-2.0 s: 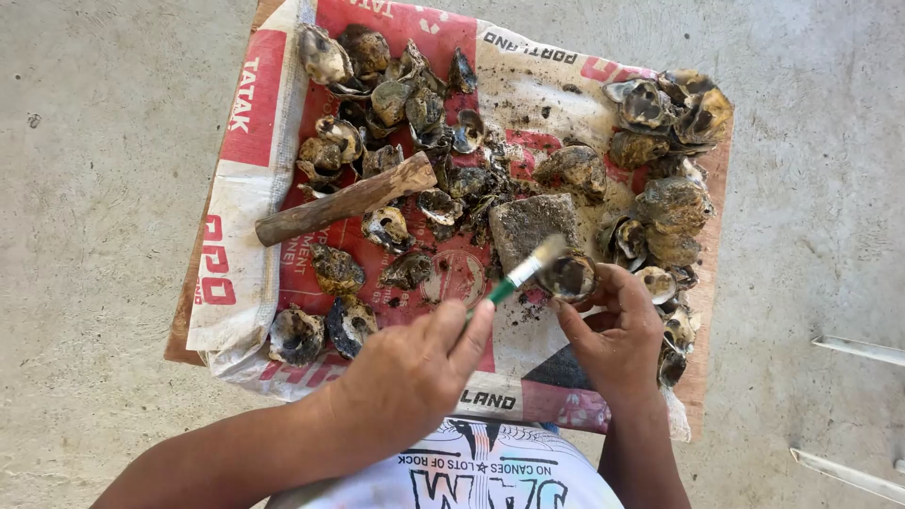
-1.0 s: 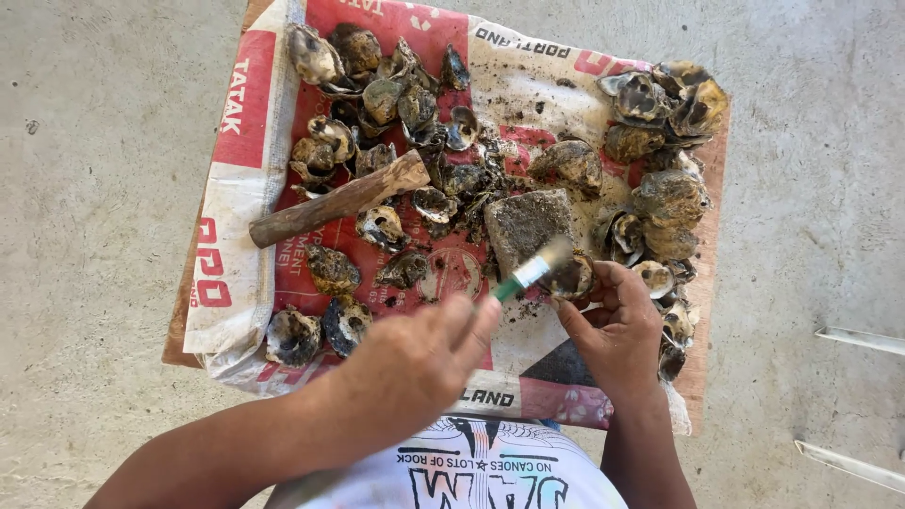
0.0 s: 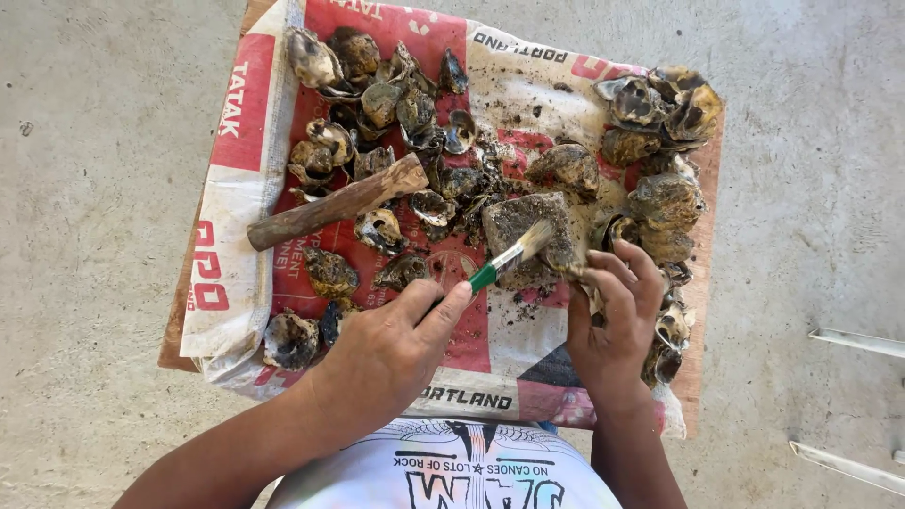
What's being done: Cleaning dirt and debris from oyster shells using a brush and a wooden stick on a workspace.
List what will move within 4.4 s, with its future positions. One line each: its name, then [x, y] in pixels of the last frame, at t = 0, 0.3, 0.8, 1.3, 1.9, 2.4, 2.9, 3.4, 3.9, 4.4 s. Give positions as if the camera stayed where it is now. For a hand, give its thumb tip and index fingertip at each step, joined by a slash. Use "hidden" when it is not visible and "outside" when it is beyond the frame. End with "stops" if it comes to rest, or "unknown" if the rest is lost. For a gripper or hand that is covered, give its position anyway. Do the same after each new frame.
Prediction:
green-handled paintbrush: [495, 269] [486, 276] [488, 279] [482, 290] [509, 301] [475, 273] [504, 300] [497, 294] [504, 273] [506, 279]
dark, dirt-crusted oyster shell: [568, 266] [564, 273] [553, 282] [549, 287] [552, 283] [551, 280] [556, 271] stops
left hand: [434, 334]/[462, 284] [432, 339]/[453, 291] [423, 351]/[451, 296] [425, 348]/[450, 304] [447, 345]/[470, 307] [435, 330]/[446, 289] [445, 346]/[467, 311] [433, 330]/[462, 302] [444, 318]/[468, 289] [441, 321]/[471, 289]
right hand: [571, 282]/[590, 271] [570, 296]/[589, 283] [564, 302]/[575, 293] [565, 317]/[568, 282] [561, 312]/[562, 288] [561, 311]/[565, 287] [572, 301]/[576, 271] [580, 300]/[585, 267] [575, 303]/[588, 267] [567, 300]/[572, 265]

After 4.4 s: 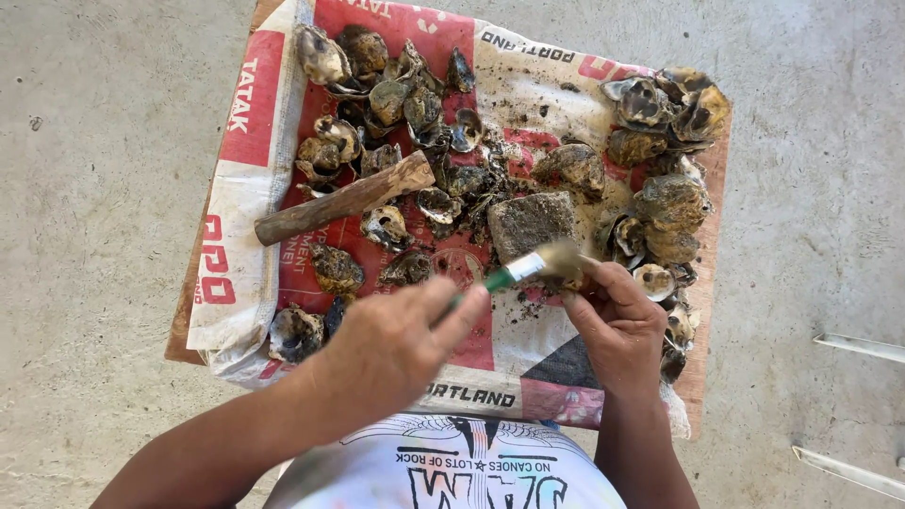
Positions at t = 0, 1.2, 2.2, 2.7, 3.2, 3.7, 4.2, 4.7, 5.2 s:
green-handled paintbrush: [508, 276] [503, 272] [513, 298] [524, 288] [509, 279] [500, 270] [490, 262] [519, 301] [505, 276]
dark, dirt-crusted oyster shell: [561, 270] [560, 280] [568, 289] [571, 285] [570, 281] [566, 269] stops
left hand: [443, 318]/[473, 286] [444, 327]/[467, 291] [450, 339]/[475, 306] [448, 329]/[487, 296] [437, 319]/[469, 286] [446, 310]/[467, 277] [442, 310]/[461, 271] [447, 343]/[486, 305] [446, 308]/[470, 281]
right hand: [569, 298]/[574, 262] [577, 308]/[577, 287] [585, 306]/[583, 287] [584, 301]/[579, 282] [585, 302]/[581, 279] [584, 296]/[587, 269] [587, 300]/[592, 274] [596, 287]/[593, 258] [599, 284]/[596, 259]

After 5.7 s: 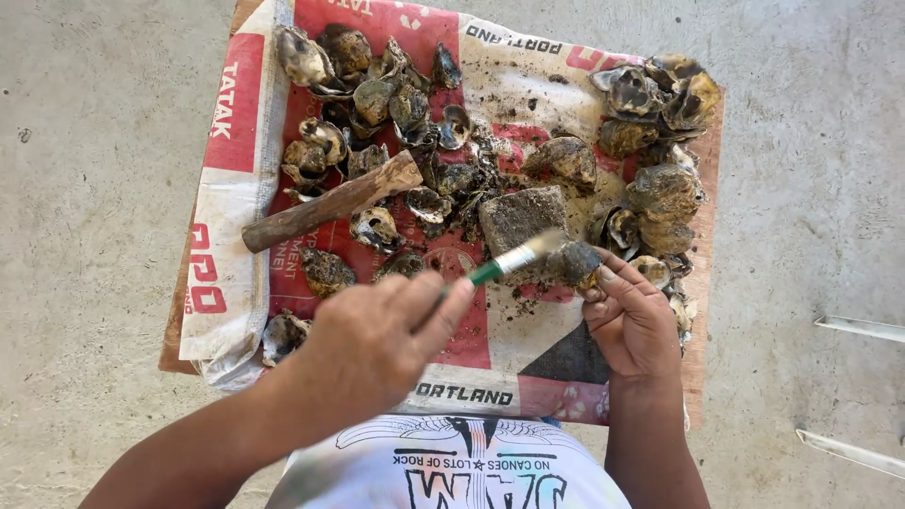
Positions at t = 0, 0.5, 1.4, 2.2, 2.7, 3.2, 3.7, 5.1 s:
green-handled paintbrush: [498, 266] [497, 261] [572, 227] [558, 204] [566, 218] [549, 200] [569, 224] [505, 264]
dark, dirt-crusted oyster shell: [574, 264] [578, 259] [557, 262] [559, 261] [551, 260] [546, 261] [559, 263] [566, 261]
left hand: [433, 321]/[462, 285] [426, 303]/[460, 273] [518, 284]/[524, 258] [523, 271]/[526, 247] [523, 274]/[522, 258] [513, 258]/[513, 244] [536, 297]/[537, 258] [446, 304]/[470, 268]
right hand: [609, 275]/[597, 249] [610, 270]/[594, 244] [582, 278]/[576, 248] [584, 288]/[573, 250] [547, 269]/[555, 251] [551, 265]/[560, 249] [564, 269]/[575, 246] [576, 266]/[583, 243]

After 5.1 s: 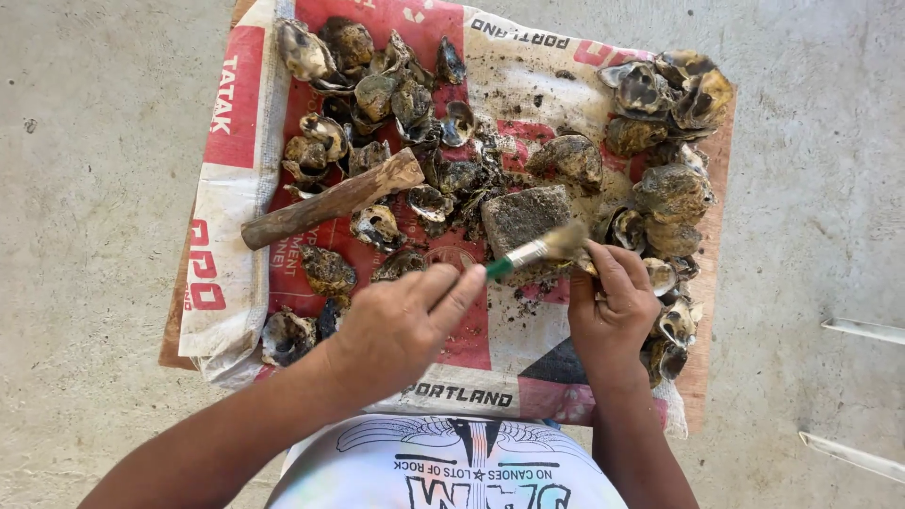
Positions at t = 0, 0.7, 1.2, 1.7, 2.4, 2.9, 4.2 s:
green-handled paintbrush: [509, 262] [437, 262] stops
dark, dirt-crusted oyster shell: [571, 259] [560, 264] [570, 264] [584, 261] hidden hidden [573, 282]
thick wooden stick: [332, 199] [332, 199] [371, 213] [494, 279] [521, 289] [522, 273] [492, 280]
left hand: [448, 301]/[474, 265] [399, 269]/[376, 230] [370, 247]/[350, 208] [487, 324]/[482, 249] [501, 328]/[502, 259] [484, 291]/[509, 241] [484, 303]/[491, 252]
right hand: [581, 264]/[589, 241] [573, 275]/[590, 254] [596, 268]/[599, 244] [597, 263]/[604, 240] [602, 258]/[598, 236] [588, 260]/[588, 245] [594, 294]/[606, 258]

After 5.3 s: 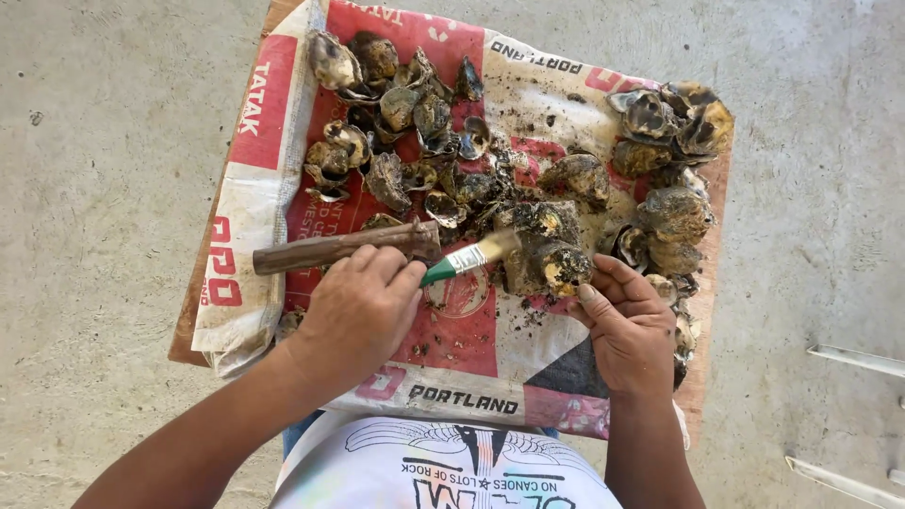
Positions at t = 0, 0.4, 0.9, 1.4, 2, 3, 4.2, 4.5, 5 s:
green-handled paintbrush: [450, 266] [471, 251] [519, 284] [516, 254] [495, 251] [520, 268] [486, 257] [496, 269] [536, 309]
dark, dirt-crusted oyster shell: [563, 269] [561, 265] [562, 273] [560, 269] [565, 265] [569, 268] [562, 272] [570, 268] [581, 264]
left hand: [418, 292]/[416, 267] [433, 282]/[445, 253] [479, 320]/[483, 290] [467, 293]/[481, 260] [453, 287]/[462, 259] [471, 316]/[490, 278] [439, 298]/[454, 263] [447, 307]/[459, 276] [484, 355]/[501, 320]
right hand: [592, 288]/[597, 259] [584, 289]/[597, 258] [583, 292]/[597, 262] [580, 295]/[600, 263] [598, 282]/[607, 255] [595, 284]/[610, 255] [583, 299]/[611, 264] [592, 292]/[618, 260] [617, 286]/[619, 258]

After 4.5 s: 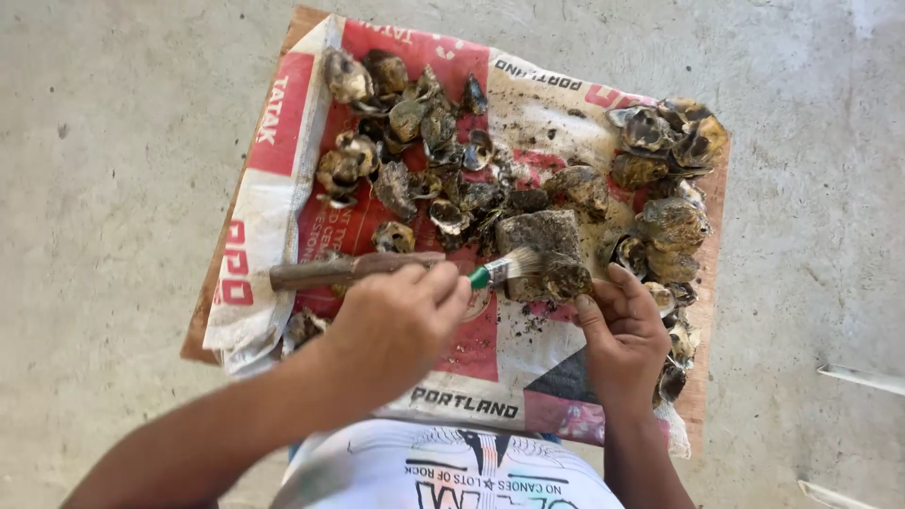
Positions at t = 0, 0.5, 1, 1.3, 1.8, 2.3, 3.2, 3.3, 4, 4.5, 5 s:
green-handled paintbrush: [488, 274] [525, 310] [479, 256] [482, 258] [541, 310] [484, 251] [529, 306] [493, 260] [522, 310] [538, 292] [524, 306]
dark, dirt-crusted oyster shell: [564, 277] [575, 274] [577, 277] [572, 275] [569, 284] [562, 283] [583, 277] [583, 280] [587, 275] [596, 264] [595, 265]
left hand: [443, 314]/[454, 283] [479, 359]/[495, 325] [441, 306]/[453, 270] [445, 306]/[462, 273] [491, 357]/[512, 322] [447, 296]/[461, 261] [487, 347]/[496, 321] [451, 312]/[469, 278] [466, 367]/[492, 325] [472, 355]/[504, 310] [474, 365]/[496, 325]
right hand: [586, 301]/[610, 269] [610, 294]/[612, 268] [605, 297]/[609, 271] [601, 299]/[610, 267] [584, 305]/[613, 266] [584, 308]/[610, 271] [618, 299]/[610, 269] [619, 299]/[611, 271] [623, 300]/[612, 272] [625, 287]/[619, 264] [629, 288]/[619, 265]

